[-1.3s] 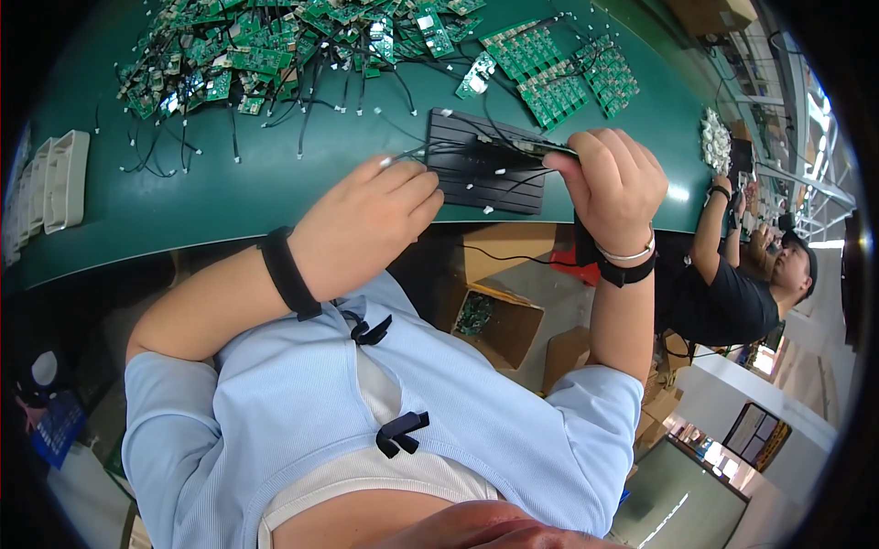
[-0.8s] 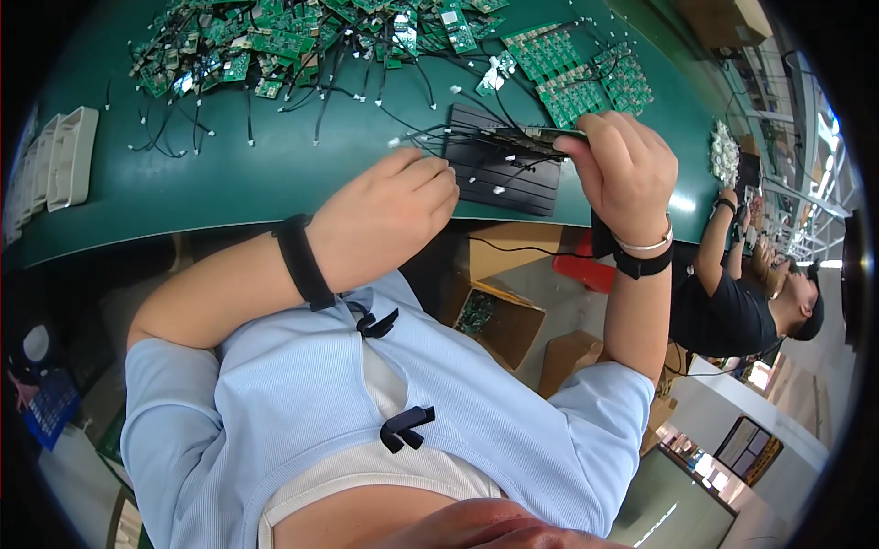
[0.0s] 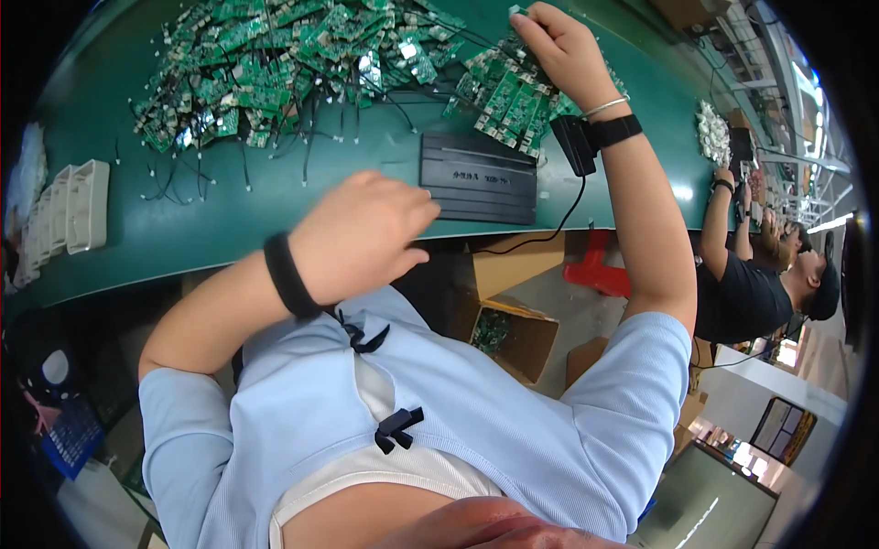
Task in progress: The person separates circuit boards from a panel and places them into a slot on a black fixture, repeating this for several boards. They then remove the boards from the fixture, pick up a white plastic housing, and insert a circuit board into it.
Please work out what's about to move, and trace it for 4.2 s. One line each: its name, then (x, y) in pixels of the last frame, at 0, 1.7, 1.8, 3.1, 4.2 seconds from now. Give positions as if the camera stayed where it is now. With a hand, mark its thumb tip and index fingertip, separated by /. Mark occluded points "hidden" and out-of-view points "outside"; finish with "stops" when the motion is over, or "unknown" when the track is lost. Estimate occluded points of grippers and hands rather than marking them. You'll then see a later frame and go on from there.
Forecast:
green circuit board panel with wires: hidden (533, 90) (535, 92) (522, 88) (596, 159)
black slotted fixture: (478, 178) (478, 178) (478, 178) (478, 178) (506, 162)
left hand: (411, 246)/(425, 209) (494, 80)/(507, 45) (510, 88)/(519, 53) (420, 120)/(422, 108) (446, 186)/(466, 161)
right hand: (520, 19)/(533, 36) (529, 143)/(549, 154) (533, 140)/(550, 150) (520, 175)/(560, 134) (648, 165)/(647, 150)

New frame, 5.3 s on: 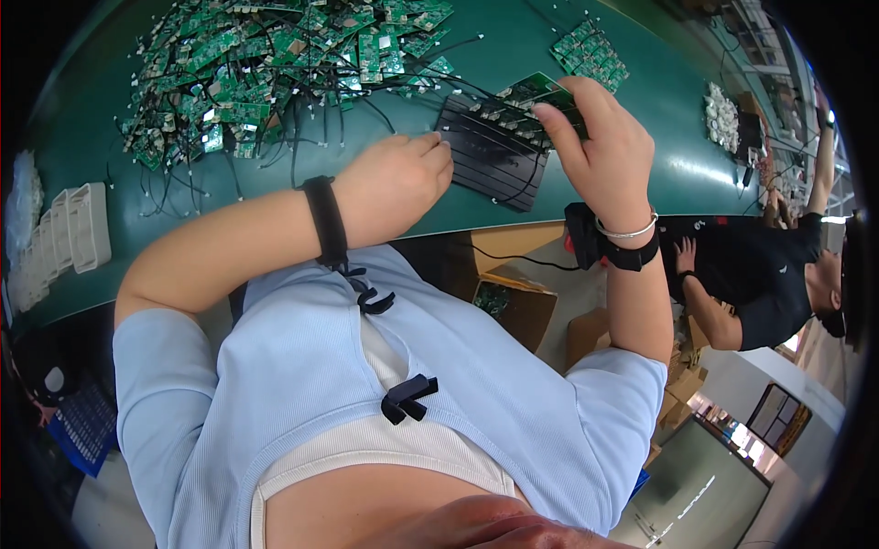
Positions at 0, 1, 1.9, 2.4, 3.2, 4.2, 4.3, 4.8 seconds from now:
green circuit board panel with wires: (529, 110) (502, 78) (562, 223) (518, 175) (519, 96) outside outside hidden
black slotted fixture: (492, 151) (495, 184) (488, 149) (485, 148) (491, 155) stops
left hand: (423, 194)/(444, 163) (505, 131)/(516, 98) (435, 235)/(453, 185) (407, 210)/(429, 165) (414, 210)/(433, 160) outside outside outside
right hand: (548, 100)/(561, 89) (563, 151)/(550, 113) (590, 219)/(594, 197) (545, 188)/(555, 166) (541, 58)/(538, 40) outside outside outside

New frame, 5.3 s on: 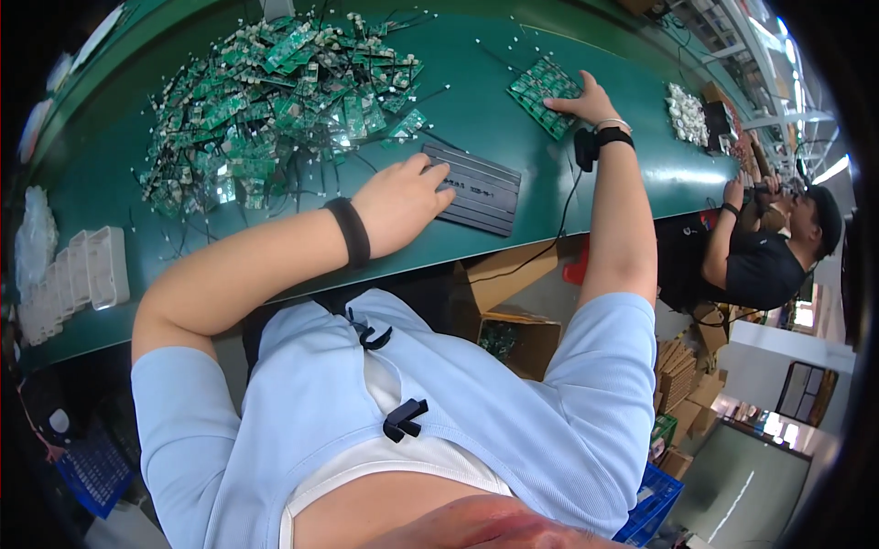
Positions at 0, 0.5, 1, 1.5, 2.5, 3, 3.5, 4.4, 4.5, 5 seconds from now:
green circuit board panel with wires: (545, 95) (598, 142) (532, 196) (486, 158) (491, 91) (450, 228) (535, 191) (511, 176) (506, 174) (515, 206)
black slotted fixture: (471, 189) (492, 172) (482, 167) (481, 178) (485, 193) (485, 193) (485, 193) (485, 193) (485, 193) (481, 171)
left hand: (425, 216)/(446, 188) (432, 216)/(447, 187) (427, 224)/(434, 202) (418, 239)/(433, 203) (468, 114)/(477, 100) (445, 191)/(445, 177) (512, 174)/(514, 162) (518, 157)/(515, 143) (516, 156)/(513, 141) (423, 215)/(440, 173)
right hand: (548, 97)/(583, 72) (618, 133)/(631, 111) (563, 209)/(568, 187) (520, 165)/(527, 140) (562, 131)/(539, 102) (487, 230)/(469, 186) (555, 195)/(560, 172) (538, 171)/(538, 130) (535, 161)/(538, 123) (548, 189)/(549, 171)

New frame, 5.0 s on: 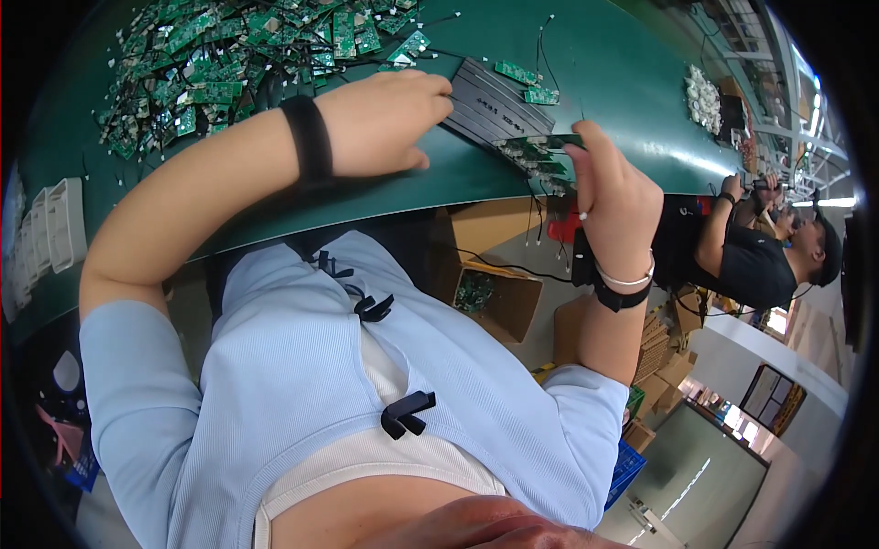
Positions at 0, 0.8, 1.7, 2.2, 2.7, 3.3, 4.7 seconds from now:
green circuit board panel with wires: (541, 158) (485, 114) (532, 37) outside outside hidden hidden
black slotted fixture: (496, 113) (474, 93) (503, 115) (503, 115) (503, 115) (502, 98) (511, 130)
small circuit board with wire: hidden hidden (492, 126) (492, 126) (492, 126) (472, 121) hidden
left hand: (422, 154)/(446, 108) (409, 169)/(429, 129) (474, 21)/(460, 0) outside outside (419, 154)/(421, 128) (466, 141)/(513, 87)
right hand: (573, 146)/(579, 126) (506, 100)/(515, 75) outside outside outside (482, 138)/(491, 113) (552, 143)/(564, 138)

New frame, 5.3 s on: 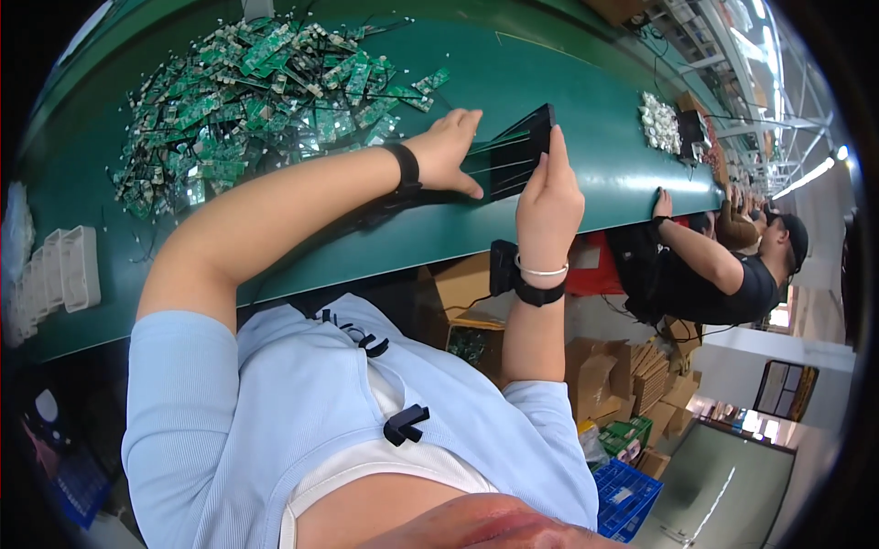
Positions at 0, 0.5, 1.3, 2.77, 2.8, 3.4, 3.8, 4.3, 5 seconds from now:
black slotted fixture: (521, 151) (528, 162) (541, 192) (551, 197) (550, 198) (550, 188) (565, 204) (710, 12) hidden
thin green panel edge strips: (497, 148) (509, 167) (490, 141) (543, 187) (542, 185) (546, 184) (514, 137) (387, 155) (176, 144)
left hand: (481, 198)/(486, 114) (497, 181)/(493, 150) (480, 146)/(470, 139) (530, 203)/(529, 187) (530, 201)/(529, 186) (550, 214)/(546, 203) (527, 156)/(522, 148) (383, 103)/(386, 117) (159, 95)/(192, 112)
right hand: (552, 163)/(561, 136) (554, 177)/(561, 145) (569, 207)/(579, 175) (582, 213)/(590, 185) (582, 212)/(589, 184) (571, 209)/(578, 179) (620, 222)/(622, 201) (730, 47)/(729, 33) unknown

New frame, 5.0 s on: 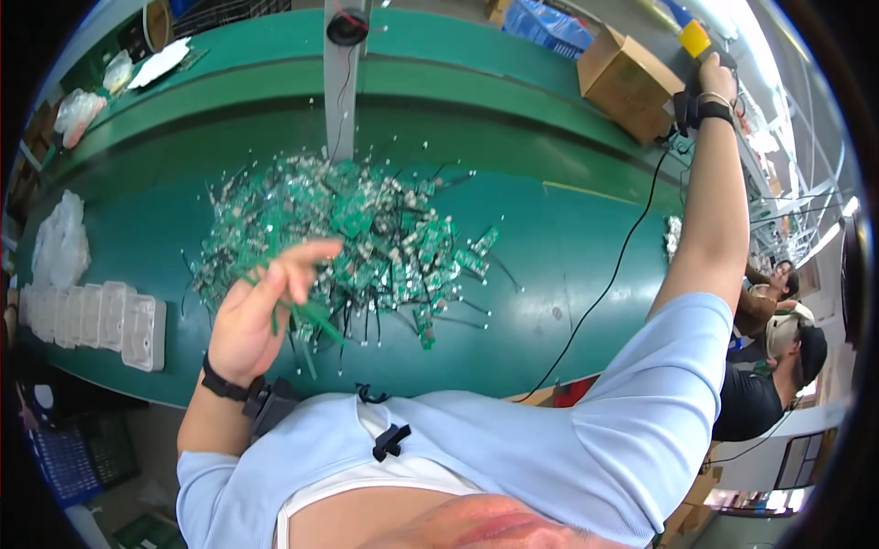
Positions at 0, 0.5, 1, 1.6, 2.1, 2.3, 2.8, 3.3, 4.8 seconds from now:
thin green panel edge strips: (295, 309) (447, 327) (500, 416) hidden hidden hidden hidden hidden hidden
white plastic housing: (144, 332) (144, 332) (144, 332) (144, 332) (147, 334) (160, 364) (176, 368) (184, 380) (184, 385)
small circuit board with wire: hidden hidden hidden hidden hidden hidden (198, 280) (226, 351) (242, 345)
left hand: (273, 253)/(302, 275) (460, 313)/(475, 335) (488, 444)/(492, 430) (191, 388)/(169, 370) (166, 366)/(157, 360) (182, 395)/(174, 392) (203, 404)/(144, 377) (217, 424)/(151, 378) (221, 424)/(153, 382)
right hand: (702, 46)/(716, 65) (471, 370)/(466, 335) (492, 427)/(484, 423) (480, 372)/(474, 369) (279, 403)/(267, 389) (196, 302)/(195, 304) (204, 278)/(201, 275) (218, 352)/(218, 349) (244, 327)/(239, 330)

